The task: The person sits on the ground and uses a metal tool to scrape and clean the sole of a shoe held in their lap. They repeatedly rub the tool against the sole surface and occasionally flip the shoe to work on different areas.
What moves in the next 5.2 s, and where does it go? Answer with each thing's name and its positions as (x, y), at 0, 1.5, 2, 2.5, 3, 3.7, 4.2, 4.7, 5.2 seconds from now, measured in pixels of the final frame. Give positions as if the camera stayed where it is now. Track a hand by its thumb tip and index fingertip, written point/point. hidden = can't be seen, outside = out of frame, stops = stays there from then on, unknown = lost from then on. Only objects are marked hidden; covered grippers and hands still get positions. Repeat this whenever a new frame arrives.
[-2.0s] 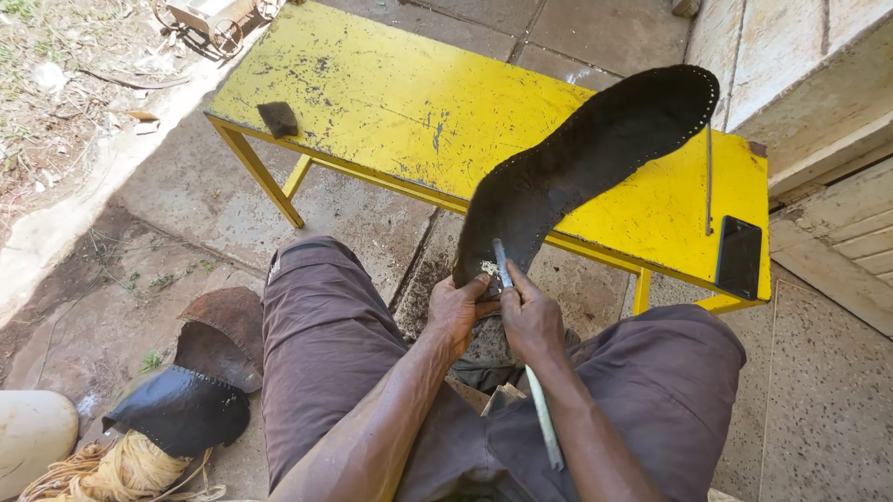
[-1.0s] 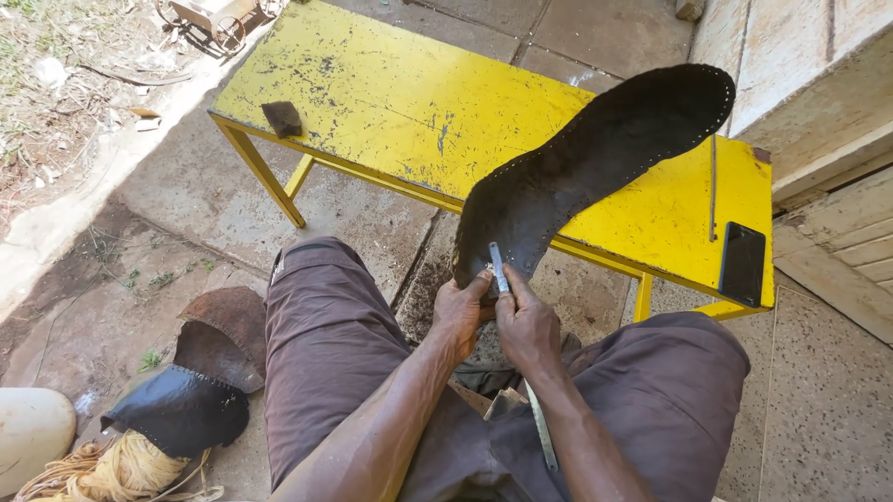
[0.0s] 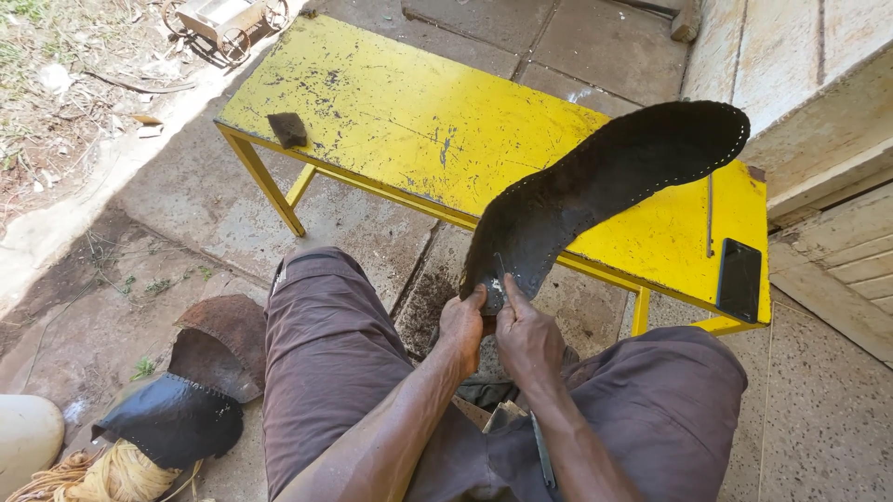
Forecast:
black leather shoe sole: (586, 181) (595, 199) (587, 197) (591, 208) (588, 196) (590, 199) (590, 198) (599, 210) (601, 219)
left hand: (477, 286)/(486, 293) (466, 274)/(487, 306) (481, 281)/(479, 301) (476, 284)/(487, 303) (471, 281)/(478, 293) (475, 278)/(456, 294) (480, 278)/(456, 297) (476, 278)/(451, 295) (481, 286)/(489, 299)

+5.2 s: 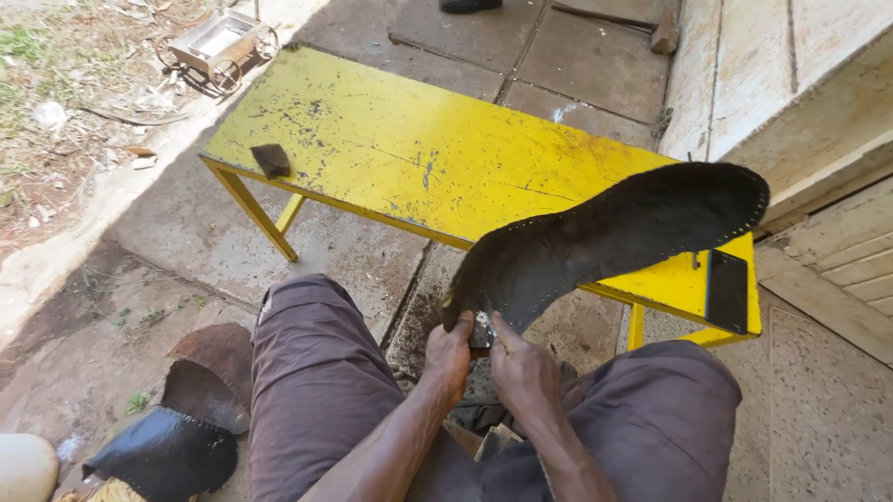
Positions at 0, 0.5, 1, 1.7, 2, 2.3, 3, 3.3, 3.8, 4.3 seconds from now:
black leather shoe sole: (586, 240) (583, 227) (580, 216) (581, 223) (578, 218) (583, 219) (582, 220) (578, 220) (574, 221) (581, 229)
long thin metal blade: (527, 404) (523, 414) (500, 411) (503, 423) (502, 422) (501, 419) (510, 409) (526, 385) (521, 394) (517, 402)
left hand: (469, 312)/(478, 324) (472, 304)/(481, 326) (484, 316)/(492, 326) (484, 319)/(489, 335) (486, 321)/(492, 336) (486, 316)/(499, 326) (473, 310)/(481, 322) (461, 303)/(472, 311) (479, 313)/(471, 308) (481, 315)/(475, 307)
right hand: (499, 343)/(495, 315) (502, 334)/(507, 307) (499, 332)/(509, 306) (493, 344)/(504, 312) (497, 335)/(504, 304) (501, 332)/(511, 301) (506, 347)/(499, 315) (518, 329)/(517, 305) (505, 329)/(501, 301) (508, 339)/(502, 313)

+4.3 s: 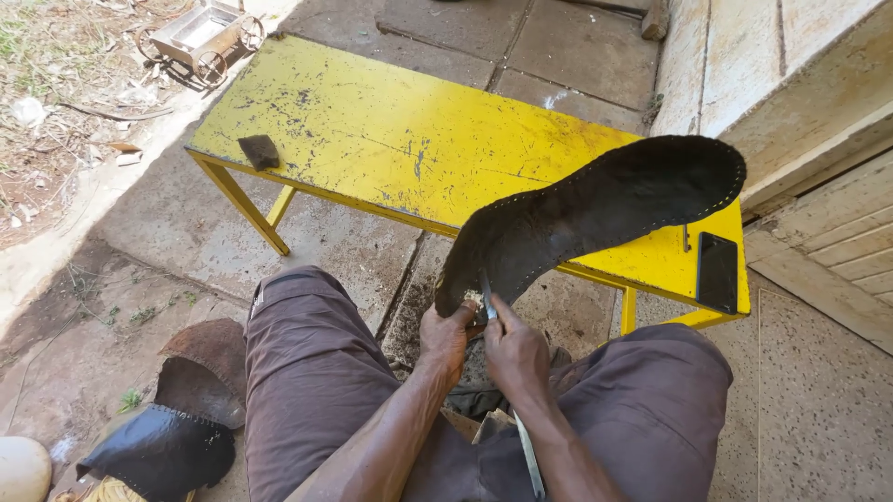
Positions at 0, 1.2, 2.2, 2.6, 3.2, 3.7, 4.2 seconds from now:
long thin metal blade: (511, 386) (507, 394) (504, 380) (499, 388) (499, 390) (485, 396) (497, 384)
left hand: (474, 301)/(468, 294) (478, 308)/(473, 303) (480, 300)/(474, 295) (470, 306)/(465, 304) (480, 306)/(472, 303) (481, 308)/(481, 311) (479, 304)/(483, 303)
right hand: (501, 324)/(495, 299) (497, 328)/(493, 301) (499, 326)/(496, 294) (494, 331)/(488, 301) (497, 332)/(495, 304) (486, 338)/(491, 307) (499, 323)/(510, 296)

